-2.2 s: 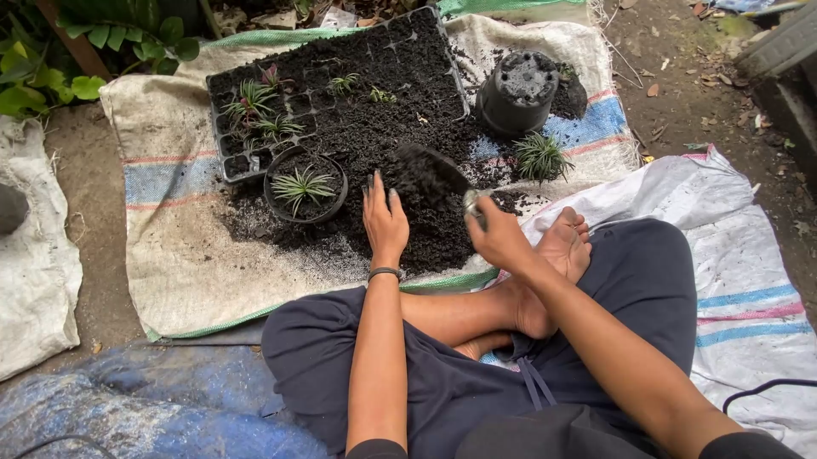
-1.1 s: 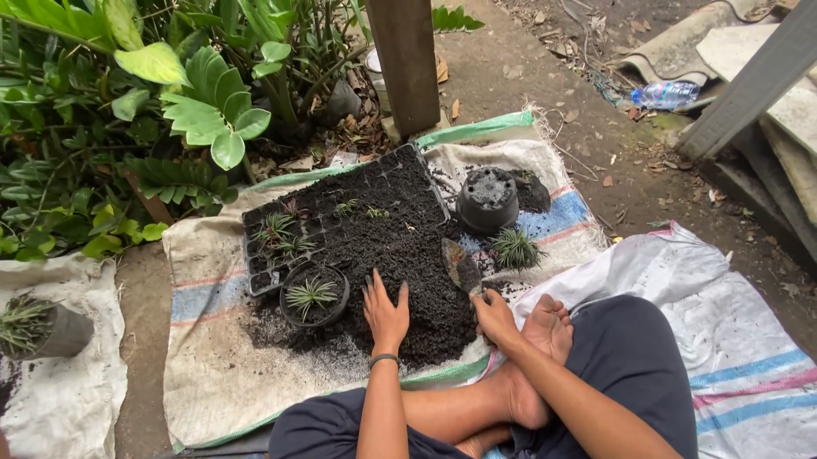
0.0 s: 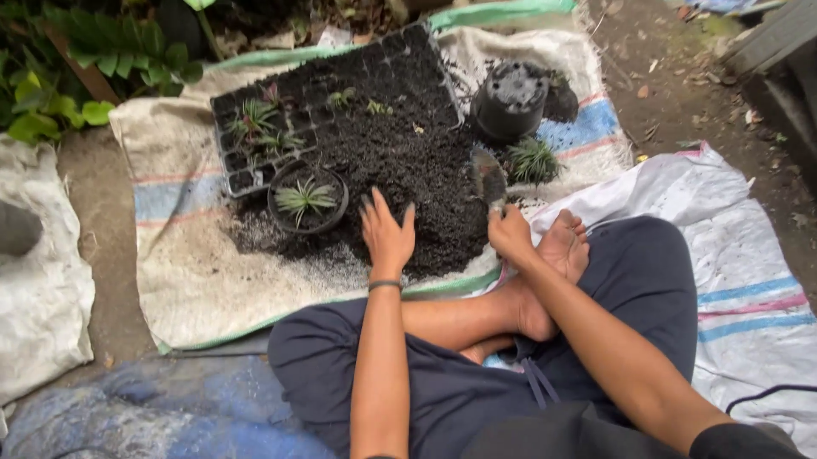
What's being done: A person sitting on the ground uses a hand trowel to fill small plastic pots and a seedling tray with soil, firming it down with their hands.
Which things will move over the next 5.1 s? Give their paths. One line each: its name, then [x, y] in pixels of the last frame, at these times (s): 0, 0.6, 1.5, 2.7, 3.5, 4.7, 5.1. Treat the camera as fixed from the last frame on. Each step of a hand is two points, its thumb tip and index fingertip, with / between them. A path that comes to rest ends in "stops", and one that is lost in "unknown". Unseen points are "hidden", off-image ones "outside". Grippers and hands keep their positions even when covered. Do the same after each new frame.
metal hand trowel: [490, 184] [468, 206] [467, 230] [463, 173] [494, 160] [455, 222] [463, 181]
left hand: [410, 203]/[373, 189] [400, 200]/[376, 183] [397, 195]/[375, 178] [383, 192]/[365, 180] [416, 183]/[404, 174] [409, 192]/[383, 180] [389, 185]/[381, 169]
right hand: [493, 210]/[507, 210] [474, 230]/[481, 230] [466, 255]/[469, 259] [488, 193]/[490, 192] [503, 191]/[504, 188] [465, 229]/[458, 245] [471, 210]/[478, 213]

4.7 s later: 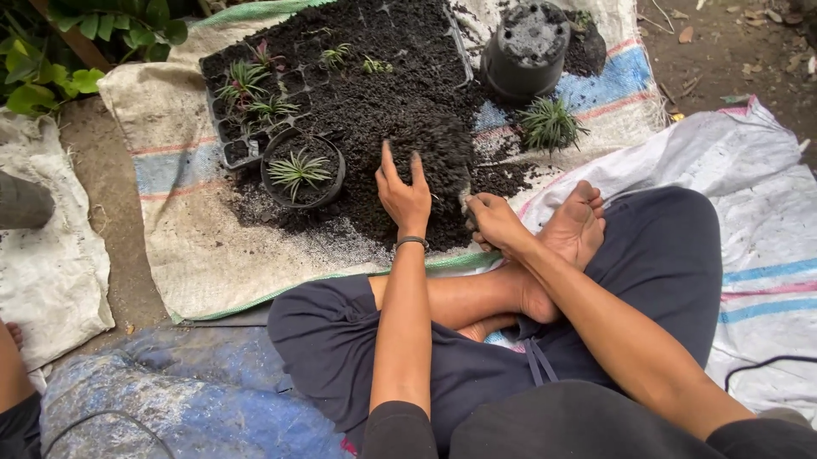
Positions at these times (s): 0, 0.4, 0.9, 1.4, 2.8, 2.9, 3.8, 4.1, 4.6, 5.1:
metal hand trowel: [462, 189] [468, 146] [514, 189] [492, 208] [452, 171] [461, 157] [471, 183] [460, 191] [447, 173] [451, 144]
left hand: [412, 156]/[385, 143] [390, 149]/[380, 132] [405, 172]/[371, 165] [409, 162]/[376, 145] [397, 193]/[377, 160] [398, 190]/[375, 159] [428, 169]/[386, 149] [420, 166]/[375, 150] [393, 164]/[360, 157] [384, 167]/[366, 163]
right hand: [473, 196]/[465, 213] [475, 179]/[485, 181] [513, 210]/[507, 222] [488, 229]/[483, 239] [468, 208]/[478, 208] [477, 196]/[484, 197] [478, 199]/[477, 211] [467, 208]/[467, 222] [465, 211]/[476, 209] [465, 177]/[467, 181]

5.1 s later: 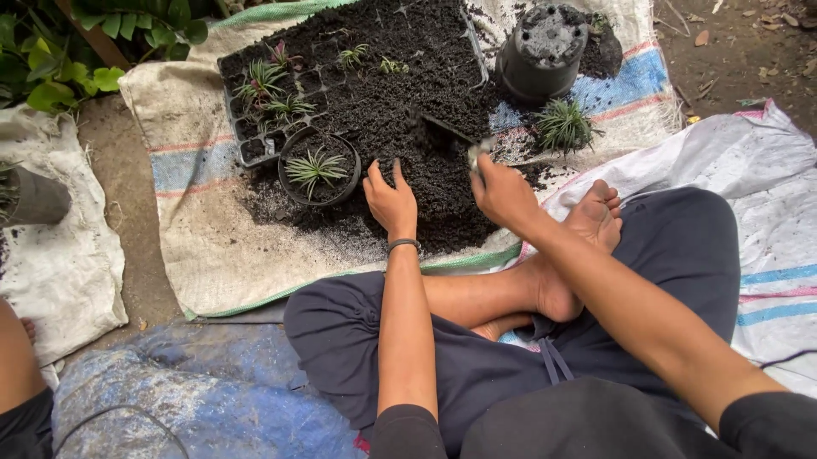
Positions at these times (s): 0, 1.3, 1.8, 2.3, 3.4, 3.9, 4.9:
metal hand trowel: [461, 140] [495, 199] [473, 202] [471, 157] [502, 148] [493, 185] [497, 167]
left hand: [394, 164]/[377, 161] [419, 158]/[376, 150] [429, 162]/[391, 148] [400, 177]/[384, 141] [430, 215]/[386, 176] [418, 208]/[389, 180] [429, 185]/[383, 174]
right hand: [475, 173]/[476, 177] [492, 223]/[491, 231] [476, 210]/[474, 221] [478, 198]/[491, 197] [508, 179]/[512, 177] [498, 194]/[499, 204] [504, 191]/[500, 203]

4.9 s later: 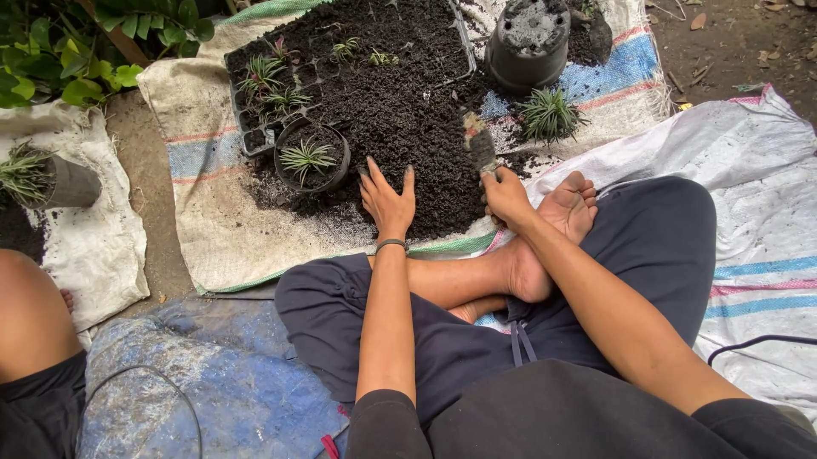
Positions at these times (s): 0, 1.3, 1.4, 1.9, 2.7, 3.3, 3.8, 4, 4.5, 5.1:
metal hand trowel: [481, 149] [484, 132] [486, 126] [460, 118] [483, 111] [468, 129] [470, 135] [475, 133] [494, 159] [444, 200]
left hand: [409, 167]/[368, 157] [410, 175]/[373, 162] [403, 170]/[370, 157] [405, 163]/[373, 144] [402, 165]/[371, 149] [400, 162]/[372, 151] [400, 162]/[377, 153] [403, 162]/[382, 156] [331, 148]/[331, 180] [329, 174]/[321, 193]
right hand: [487, 173]/[485, 186] [497, 155]/[502, 153] [494, 151]/[502, 150] [478, 150]/[484, 150] [503, 137]/[502, 138] [489, 158]/[494, 158] [487, 163]/[497, 156] [492, 165]/[502, 162] [501, 188]/[505, 197] [484, 222]/[479, 208]

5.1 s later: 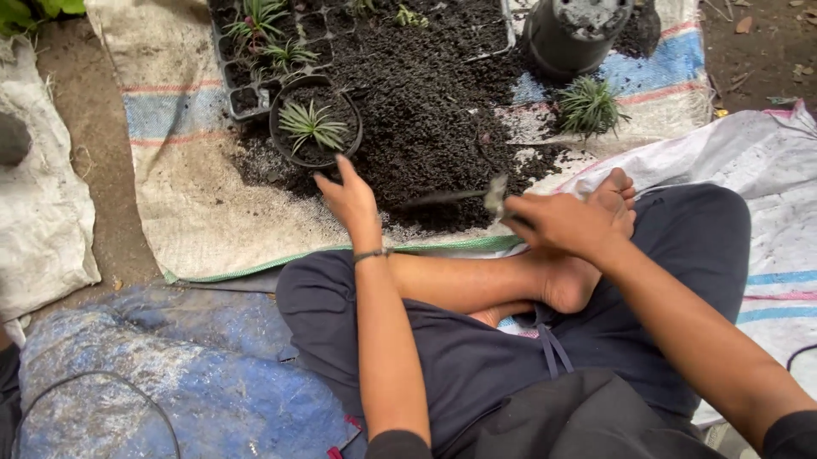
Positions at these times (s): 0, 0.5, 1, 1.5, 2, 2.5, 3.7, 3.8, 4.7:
metal hand trowel: [470, 198] [460, 194] [513, 198] [497, 181] [495, 160] [488, 121] [502, 168] [504, 159] [532, 120]
left hand: [336, 156]/[318, 176] [405, 139]/[390, 133] [407, 133]/[392, 124] [403, 133]/[389, 125] [405, 137]/[391, 122] [412, 144]/[395, 123] [420, 133]/[385, 110] [419, 133]/[385, 111] [435, 128]/[398, 98]
right hand: [514, 226]/[509, 210] [498, 219]/[498, 214] [565, 211]/[567, 196] [546, 188]/[548, 177] [538, 177]/[546, 170] [523, 149]/[529, 143] [510, 182]/[515, 187] [518, 181]/[522, 186] [537, 163]/[540, 160]

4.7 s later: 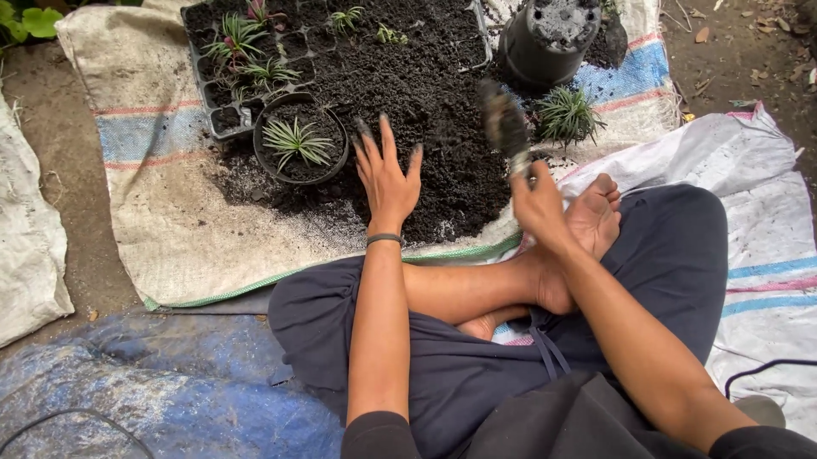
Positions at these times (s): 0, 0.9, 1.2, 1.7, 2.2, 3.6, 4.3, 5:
metal hand trowel: [509, 133] [492, 145] [474, 89] [493, 139] [428, 209] [529, 180] [483, 166] [461, 144]
left hand: [419, 141]/[380, 112] [413, 164]/[397, 122] [409, 169]/[394, 105] [392, 131]/[370, 126] [392, 161]/[371, 156] [418, 144]/[381, 118] [413, 143]/[379, 118] [398, 152]/[377, 121]
right hand: [516, 173]/[519, 170] [501, 178]/[503, 178] [489, 141]/[493, 143] [515, 189]/[524, 188] [459, 232]/[456, 225] [512, 206]/[519, 212] [483, 190]/[483, 196] [471, 186]/[474, 187]

